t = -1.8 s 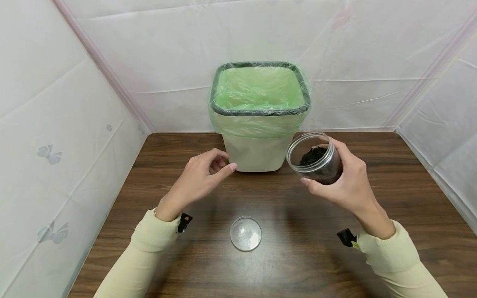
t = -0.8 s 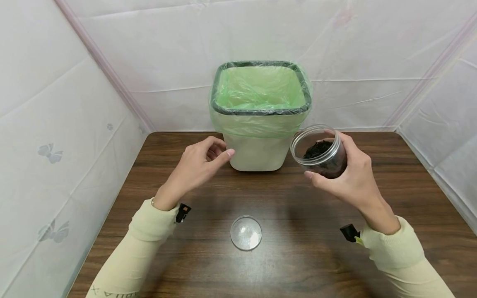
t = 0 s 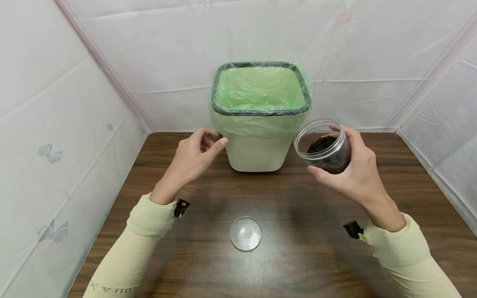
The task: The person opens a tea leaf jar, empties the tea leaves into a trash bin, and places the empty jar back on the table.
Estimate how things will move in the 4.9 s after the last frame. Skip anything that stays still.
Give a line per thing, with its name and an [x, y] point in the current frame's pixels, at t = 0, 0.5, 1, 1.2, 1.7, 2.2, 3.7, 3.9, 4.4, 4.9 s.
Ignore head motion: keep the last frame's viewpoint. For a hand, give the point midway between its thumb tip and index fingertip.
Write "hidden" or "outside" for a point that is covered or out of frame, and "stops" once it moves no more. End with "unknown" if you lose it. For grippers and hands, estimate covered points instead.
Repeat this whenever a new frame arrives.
clear plastic tea jar: [323, 147] [323, 146] [325, 143] [325, 143] [325, 141] [325, 137] [327, 132] [327, 130] [328, 125] [329, 121]
left hand: [215, 138] [212, 132] [208, 127] [208, 126] [206, 118] [204, 111] [205, 94] [205, 94] [204, 90] [206, 87]
right hand: [317, 150] [316, 147] [318, 144] [320, 143] [320, 142] [320, 139] [322, 133] [323, 131] [320, 125] [321, 119]

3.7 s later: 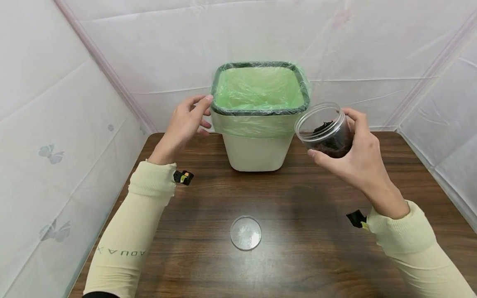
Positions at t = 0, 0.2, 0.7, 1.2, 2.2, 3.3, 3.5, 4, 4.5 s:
clear plastic tea jar: [326, 131] [325, 129] [326, 124] [327, 120] [328, 109] [329, 101] [329, 99] [327, 96] [324, 93]
left hand: [204, 95] [204, 94] [204, 90] [205, 88] [208, 85] [212, 85] stops
right hand: [321, 132] [321, 130] [319, 124] [319, 118] [324, 110] [323, 98] [323, 97] [323, 93] [322, 89]

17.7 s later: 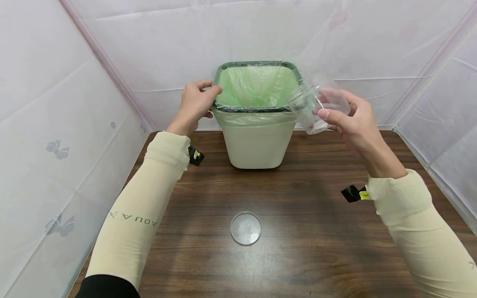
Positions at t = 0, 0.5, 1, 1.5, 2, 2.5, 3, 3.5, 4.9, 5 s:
clear plastic tea jar: [318, 106] [319, 114] [318, 122] [317, 133] [313, 143] [308, 152] [307, 158] [304, 169] [297, 189] [296, 191]
left hand: [212, 83] [212, 84] [213, 85] [213, 86] [210, 85] [209, 86] [209, 87] [209, 90] [206, 97] [206, 98]
right hand: [315, 100] [318, 111] [312, 119] [307, 131] [303, 142] [299, 153] [297, 157] [295, 166] [287, 190] [287, 192]

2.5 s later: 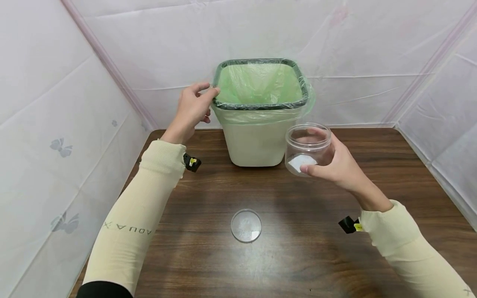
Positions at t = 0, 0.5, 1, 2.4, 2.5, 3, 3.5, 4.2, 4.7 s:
clear plastic tea jar: [309, 150] [307, 156] [304, 166] [297, 186] [297, 189] [292, 199] [293, 206] [292, 211] [294, 214]
left hand: [209, 84] [209, 86] [209, 88] [206, 95] [206, 96] [207, 100] [206, 103] [207, 112] [211, 118]
right hand: [299, 150] [297, 155] [295, 164] [288, 188] [288, 190] [285, 200] [286, 206] [286, 212] [289, 213]

